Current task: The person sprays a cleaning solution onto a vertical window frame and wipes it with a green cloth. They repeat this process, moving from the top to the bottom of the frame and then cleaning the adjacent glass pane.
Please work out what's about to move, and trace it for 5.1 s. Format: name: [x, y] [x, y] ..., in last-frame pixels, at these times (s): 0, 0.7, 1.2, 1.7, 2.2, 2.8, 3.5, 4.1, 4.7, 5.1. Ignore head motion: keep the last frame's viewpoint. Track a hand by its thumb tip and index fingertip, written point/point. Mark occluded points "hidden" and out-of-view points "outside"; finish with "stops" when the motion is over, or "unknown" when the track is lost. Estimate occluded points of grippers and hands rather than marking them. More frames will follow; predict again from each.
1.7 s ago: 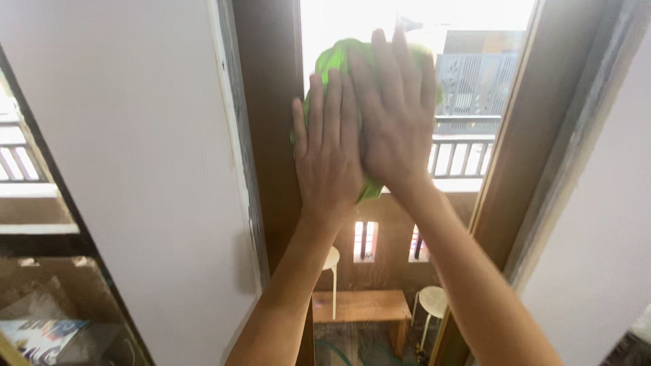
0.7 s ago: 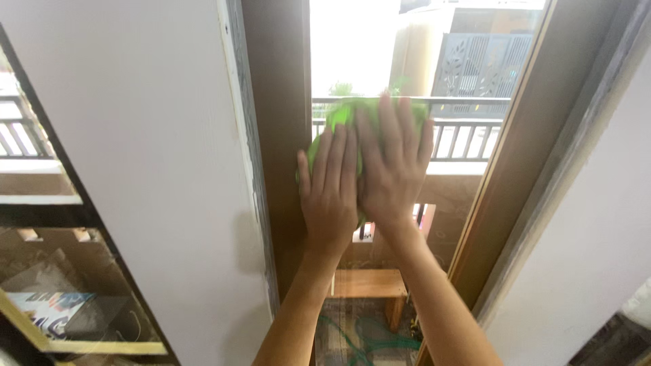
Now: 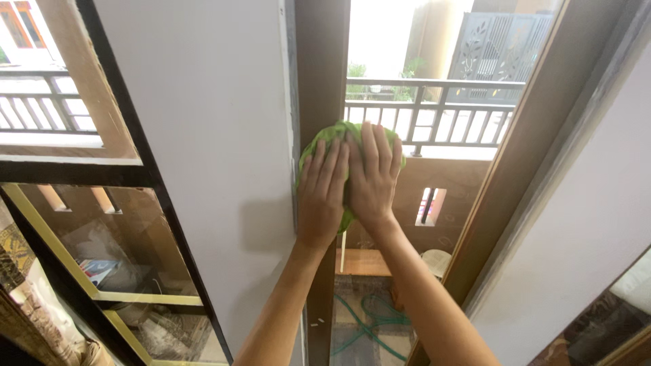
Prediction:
green cloth: [348, 171] [370, 17] [363, 81] [351, 198] [359, 138] [380, 20] [368, 158] [386, 187] [463, 6] [464, 14]
left hand: [347, 175]/[345, 147] [363, 2]/outside [355, 100]/[358, 63] [350, 211]/[350, 187] [357, 145]/[352, 111] [385, 2]/outside [373, 165]/[367, 133] [388, 196]/[383, 165] [460, 15]/outside [464, 21]/outside
right hand: [349, 156]/[354, 132] outside [364, 68]/[370, 31] [352, 189]/[358, 166] [364, 144]/[368, 100] outside [377, 158]/[380, 122] [396, 174]/[391, 153] outside unknown

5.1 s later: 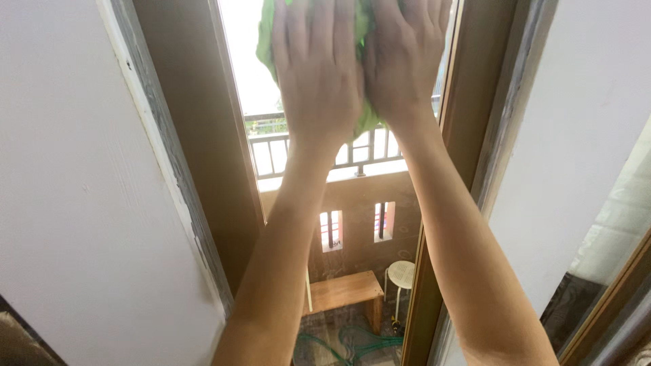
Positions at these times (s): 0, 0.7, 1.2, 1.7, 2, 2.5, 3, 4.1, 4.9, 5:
green cloth: [348, 43] [356, 226] [391, 214] [421, 90] [422, 21] [415, 106] [393, 266] [321, 184] [322, 323] [307, 307]
left hand: [350, 50]/outside [360, 235]/[356, 206] [395, 221]/[388, 187] [418, 103]/[419, 47] [424, 36]/outside [417, 115]/[422, 74] [397, 288]/[403, 258] [321, 203]/[323, 167] [317, 334]/[321, 308] [308, 319]/[312, 293]

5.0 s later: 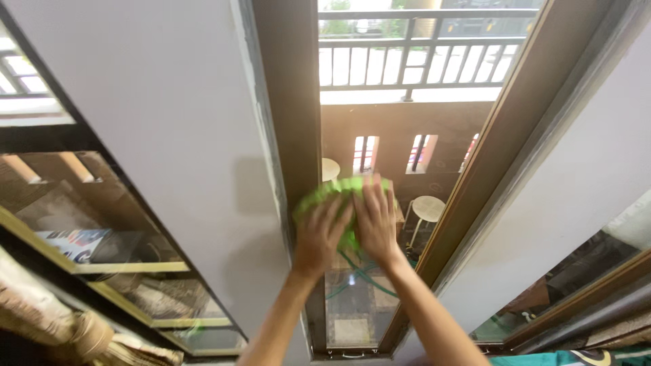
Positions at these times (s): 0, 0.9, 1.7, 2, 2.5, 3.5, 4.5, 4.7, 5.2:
green cloth: [344, 211] [331, 168] [337, 115] [348, 106] [350, 205] [402, 22] [395, 214] [402, 214] [479, 41]
left hand: [343, 222]/[350, 200] [326, 187]/[324, 157] [332, 134]/[334, 87] [345, 125]/[347, 80] [348, 223]/[351, 197] [397, 37]/outside [391, 231]/[397, 204] [399, 230]/[405, 199] [476, 59]/outside
right hand: [361, 206]/[356, 184] [332, 160]/[338, 131] [355, 104]/[364, 63] [352, 94]/[370, 51] [355, 202]/[364, 182] outside [413, 211]/[415, 189] [424, 209]/[420, 186] [511, 3]/outside

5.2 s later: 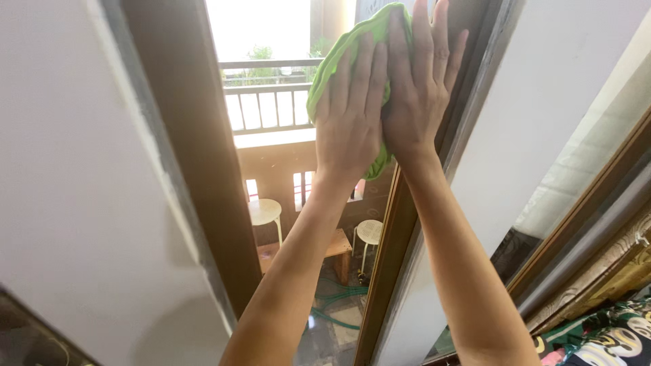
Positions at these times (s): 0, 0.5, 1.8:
green cloth: [369, 83] [364, 170] [388, 119]
left hand: [371, 98]/[374, 47] [367, 184]/[368, 150] [389, 126]/[399, 80]
right hand: [387, 54]/[395, 15] [374, 153]/[383, 132] [409, 108]/[419, 73]

